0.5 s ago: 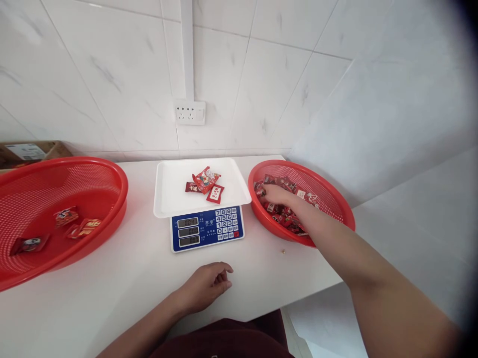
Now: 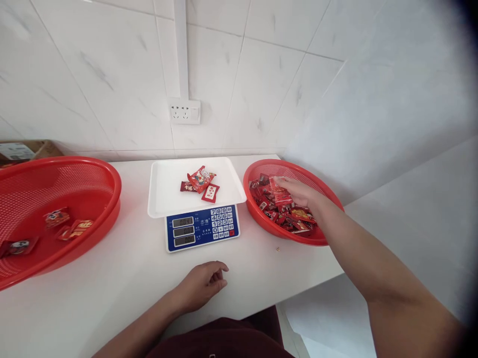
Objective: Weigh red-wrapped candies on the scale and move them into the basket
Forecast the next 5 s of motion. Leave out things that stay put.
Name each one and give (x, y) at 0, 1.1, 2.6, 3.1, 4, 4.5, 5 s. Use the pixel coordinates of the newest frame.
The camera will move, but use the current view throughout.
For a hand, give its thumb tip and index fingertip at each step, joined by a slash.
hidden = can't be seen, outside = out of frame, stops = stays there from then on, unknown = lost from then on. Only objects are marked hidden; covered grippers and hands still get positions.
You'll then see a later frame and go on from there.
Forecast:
bunch of small dark red candies: hidden hidden hidden (259, 183) (224, 185) (203, 186) (186, 188)
right hand: (272, 177)/(270, 182) (275, 179)/(276, 186) (253, 206)/(249, 202) (265, 179)/(262, 178) (215, 173)/(211, 174) (200, 184)/(198, 181) (206, 181)/(202, 173)

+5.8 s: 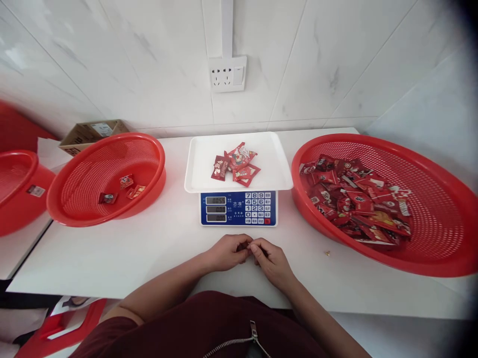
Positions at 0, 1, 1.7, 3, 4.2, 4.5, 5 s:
bunch of red and white candy packets: (240, 156) (240, 156) (240, 156) (235, 147) (241, 153) stops
left hand: (252, 250)/(256, 252) (247, 251)/(254, 251) (223, 188)/(225, 179) (250, 171)/(251, 148) (219, 165)/(225, 155) (217, 161)/(220, 142) (212, 156)/(211, 145)
right hand: (252, 245)/(251, 254) (250, 244)/(246, 250) (249, 247)/(245, 250) (250, 254)/(244, 253) (250, 263)/(242, 263) (248, 259)/(243, 259) (248, 258)/(242, 259)

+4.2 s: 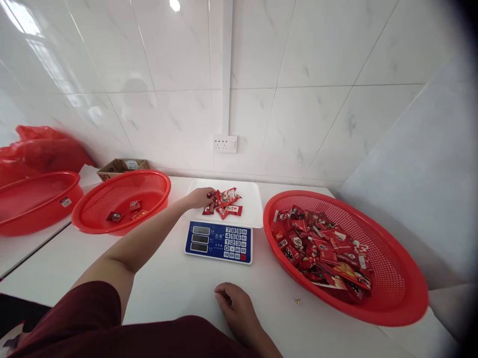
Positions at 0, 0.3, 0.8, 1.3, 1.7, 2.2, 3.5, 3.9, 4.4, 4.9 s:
bunch of small dark red candies: (211, 204) (208, 202) (204, 201) (209, 205) (210, 203) (209, 202) (214, 203) (210, 204) (206, 205) (201, 206)
bunch of red and white candy packets: (229, 196) (229, 196) (229, 196) (229, 196) (229, 196) (229, 196) (229, 196) (229, 196) (221, 190) (223, 194)
left hand: (210, 201)/(217, 194) (209, 198)/(214, 185) (206, 193)/(207, 186) (212, 202)/(213, 190) (216, 210)/(219, 197) (210, 208)/(219, 195) (218, 189)/(222, 185) (236, 223)/(240, 199) (232, 207)/(233, 203) (229, 205)/(228, 188)

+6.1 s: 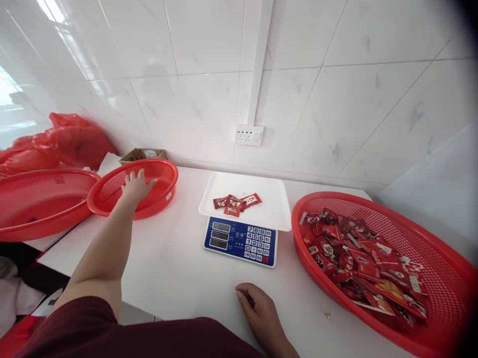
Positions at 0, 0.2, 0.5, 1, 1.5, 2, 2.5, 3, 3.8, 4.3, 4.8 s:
red plastic basket with sticker: (134, 189) (143, 191) (157, 195) (158, 195) (158, 195) (158, 195) (158, 194) (170, 190) stops
red candy with white label: (251, 200) (251, 200) (251, 200) (251, 200) (251, 200) (250, 196) (183, 205) (181, 199) stops
bunch of small dark red candies: (228, 204) (228, 204) (228, 204) (237, 200) (199, 201) (172, 201) stops
bunch of red and white candy packets: (167, 201) (153, 203) stops
right hand: (240, 292)/(235, 293) (241, 291)/(235, 292) (242, 291)/(236, 291) (242, 292)/(237, 291) (242, 292)/(236, 292) (242, 293)/(236, 292) (241, 292)/(235, 293) (288, 273)/(279, 266) (347, 223)/(346, 213) (322, 229)/(323, 213) (329, 242)/(321, 230)

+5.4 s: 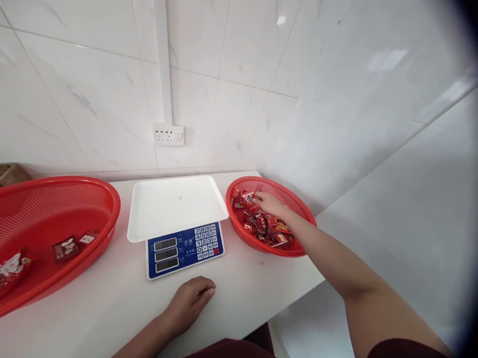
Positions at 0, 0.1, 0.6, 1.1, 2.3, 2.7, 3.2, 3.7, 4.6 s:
pair of bright red candy packets: (249, 198) (252, 195) (252, 187) (191, 201) (185, 204) stops
right hand: (254, 199)/(252, 202) (257, 196)/(257, 201) (256, 187)/(252, 186) (196, 186)/(195, 180) (267, 245)/(264, 219) (263, 216)/(260, 205) (263, 198)/(269, 186) (253, 239)/(254, 218) (269, 232)/(263, 220)

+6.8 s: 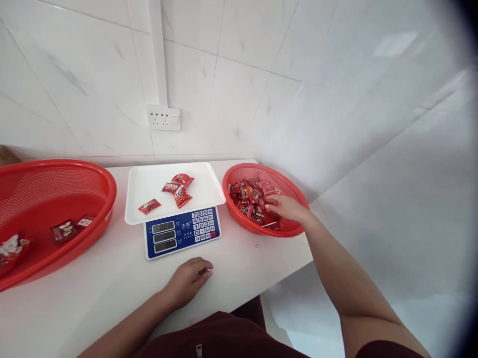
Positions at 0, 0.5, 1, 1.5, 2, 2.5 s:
red and gold candy packet: hidden (257, 191) (257, 188) (221, 170) (191, 189) (191, 189)
dark red wrapped candy: hidden hidden hidden (235, 172) (219, 239) (213, 263)
right hand: (266, 204)/(264, 199) (252, 201)/(249, 189) (262, 191)/(261, 184) (225, 175)/(225, 168) (211, 243)/(207, 237) (212, 270)/(203, 265)

